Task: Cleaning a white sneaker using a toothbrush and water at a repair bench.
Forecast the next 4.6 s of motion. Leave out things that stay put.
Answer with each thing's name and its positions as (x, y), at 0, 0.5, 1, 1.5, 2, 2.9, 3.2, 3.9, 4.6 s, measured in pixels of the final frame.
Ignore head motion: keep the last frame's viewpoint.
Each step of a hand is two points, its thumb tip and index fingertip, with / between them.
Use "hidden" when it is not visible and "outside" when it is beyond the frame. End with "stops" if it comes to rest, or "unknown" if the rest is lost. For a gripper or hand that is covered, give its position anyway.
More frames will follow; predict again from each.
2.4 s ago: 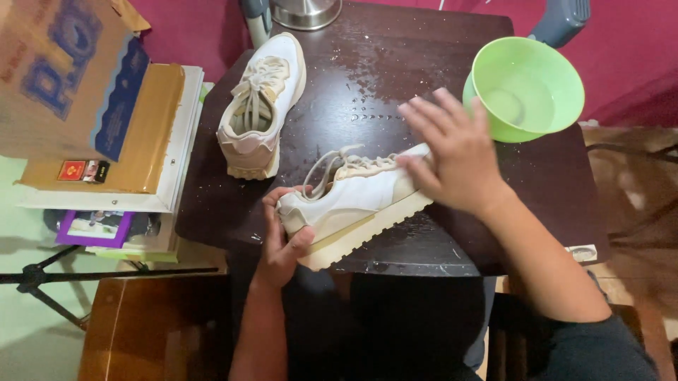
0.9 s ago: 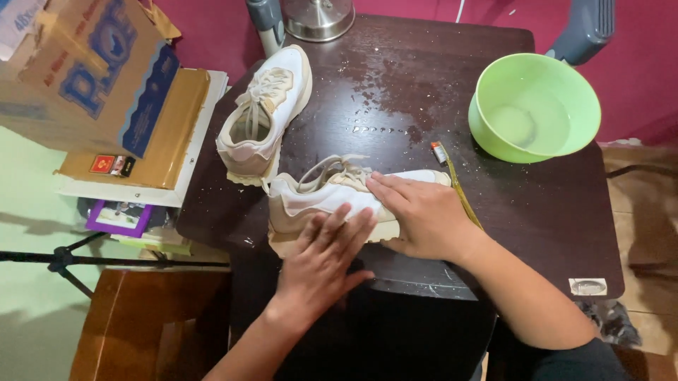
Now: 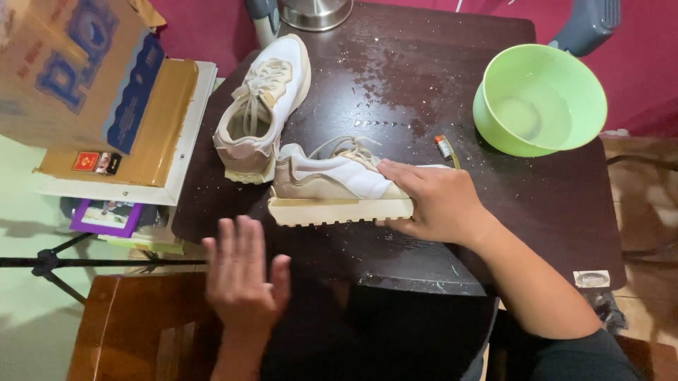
white and beige sneaker: (355, 190) (355, 188) (348, 199) (351, 197) (353, 201) (383, 240) (360, 256) (352, 258) (343, 263)
left hand: (291, 258)/(259, 225) (347, 243)/(321, 205) (339, 245)/(309, 185) (335, 232)/(319, 199) (334, 237)/(322, 214) (384, 284)/(325, 213) (358, 251)/(330, 195) (338, 246)/(337, 210) (322, 257)/(320, 220)
right hand: (379, 222)/(379, 169) (376, 217)/(375, 168) (381, 230)/(360, 166) (391, 240)/(389, 202) (431, 207)/(437, 173) (419, 315)/(456, 296) (391, 371)/(386, 364) (359, 195)/(352, 132) (384, 111)/(368, 90)

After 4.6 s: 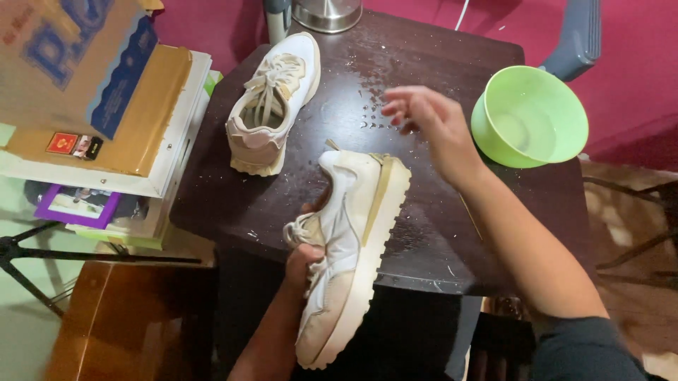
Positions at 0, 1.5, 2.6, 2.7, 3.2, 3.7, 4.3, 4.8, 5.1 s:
white and beige sneaker: (347, 254) (377, 234) (381, 230) (377, 230) (375, 229) (368, 226) (366, 228) (383, 227) (368, 232)
left hand: (328, 247)/(326, 211) (401, 144)/(397, 136) (393, 147)/(395, 131) (382, 134)/(388, 131) (376, 125)/(382, 128) (373, 107)/(385, 96) (361, 119)/(360, 122) (386, 140)/(387, 146) (371, 116)/(372, 118)
right hand: (405, 107)/(387, 87) (386, 242)/(406, 166) (391, 231)/(406, 165) (392, 232)/(405, 166) (392, 232)/(400, 172) (387, 222)/(392, 168) (388, 226)/(392, 167) (393, 231)/(398, 171) (387, 237)/(393, 179)

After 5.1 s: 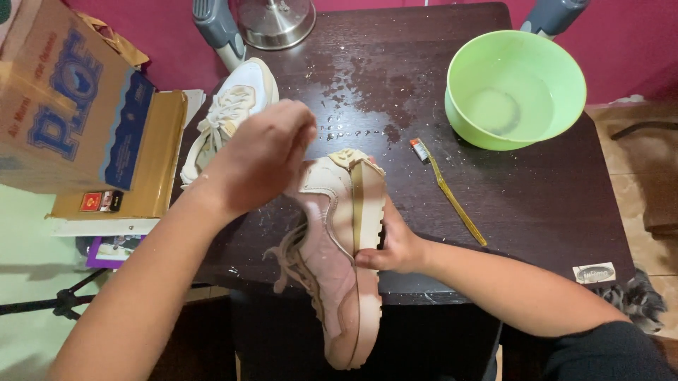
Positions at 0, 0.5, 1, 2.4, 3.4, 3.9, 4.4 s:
white and beige sneaker: (339, 256) (341, 258) (403, 176) (440, 155) (409, 183) (335, 147) (310, 200)
left hand: (308, 141)/(309, 143) (315, 226)/(317, 172) (280, 281)/(303, 235) (330, 257)/(303, 212) (261, 319)/(243, 284) (257, 193)/(205, 160) (236, 184)/(273, 141)
right hand: (360, 258)/(358, 195) (358, 250)/(361, 182) (407, 184)/(419, 139) (447, 196)/(434, 178) (422, 177)/(401, 174) (483, 178)/(423, 126) (395, 282)/(397, 216)

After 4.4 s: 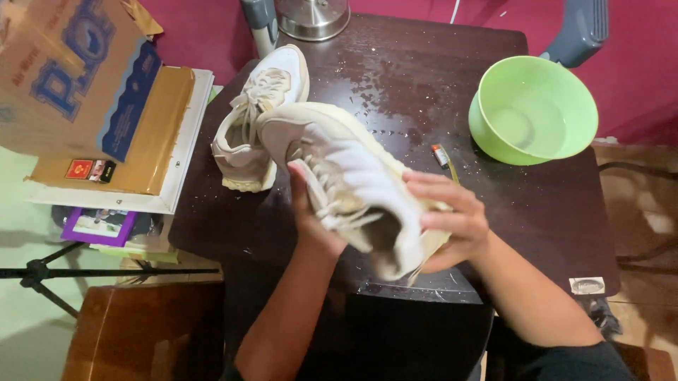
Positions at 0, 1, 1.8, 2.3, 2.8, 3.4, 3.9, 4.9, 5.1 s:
white and beige sneaker: (350, 185) (364, 195) (366, 191) (363, 191) (367, 173) (380, 187) (408, 220) (417, 224) (417, 225)
yellow toothbrush: (450, 167) hidden (473, 225) (541, 156) (567, 118) (480, 238) (481, 256) (463, 276) (476, 261)
left hand: (280, 161)/(314, 126) (320, 139)/(351, 124) (377, 257)/(325, 207) (373, 256)/(347, 223) (395, 261)/(353, 207) (418, 254)/(363, 209) (417, 291)/(390, 234) (436, 295)/(395, 243) (434, 294)/(396, 243)
right hand: (419, 273)/(437, 208) (431, 189)/(418, 148) (454, 207)/(475, 203) (571, 182)/(560, 171) (605, 127)/(592, 123) (509, 243)/(492, 227) (525, 249)/(498, 243) (530, 271)/(495, 260) (533, 261)/(497, 251)

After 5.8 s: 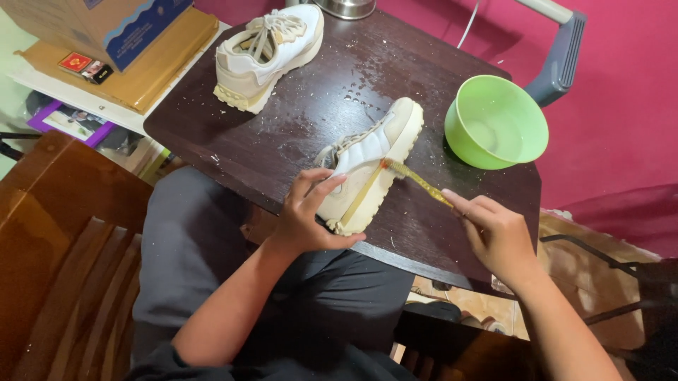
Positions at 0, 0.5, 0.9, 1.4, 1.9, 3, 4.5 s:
white and beige sneaker: (369, 166) (356, 199) (356, 209) (350, 216) (341, 219) (336, 220) (365, 193)
yellow toothbrush: (427, 187) (442, 190) (452, 195) (443, 204) (444, 196) (444, 181) (380, 250)
left hand: (361, 234)/(342, 178) (336, 274)/(322, 216) (334, 283)/(321, 227) (317, 292)/(309, 237) (304, 296)/(295, 243) (303, 297)/(290, 237) (352, 264)/(330, 203)
right hand: (461, 222)/(438, 208) (479, 235)/(454, 209) (488, 232)/(466, 205) (493, 234)/(467, 204) (485, 229)/(459, 205) (479, 212)/(462, 189) (455, 253)/(419, 235)

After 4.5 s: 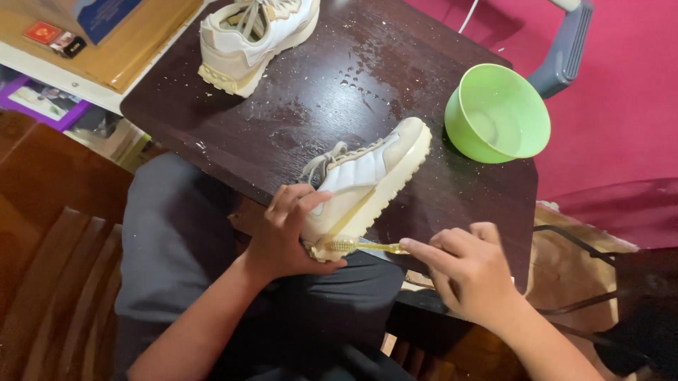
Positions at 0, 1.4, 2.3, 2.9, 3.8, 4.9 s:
yellow toothbrush: (376, 247) (399, 225) (401, 232) (381, 252) (441, 182) (521, 124)
left hand: (348, 261)/(325, 197) (346, 258)/(326, 192) (348, 257)/(331, 190) (346, 256)/(326, 191) (347, 256)/(326, 190) (341, 249)/(321, 184)
right hand: (453, 250)/(418, 232) (447, 243)/(419, 229) (450, 241)/(428, 224) (454, 253)/(420, 231) (478, 233)/(448, 205) (540, 141)/(536, 140)

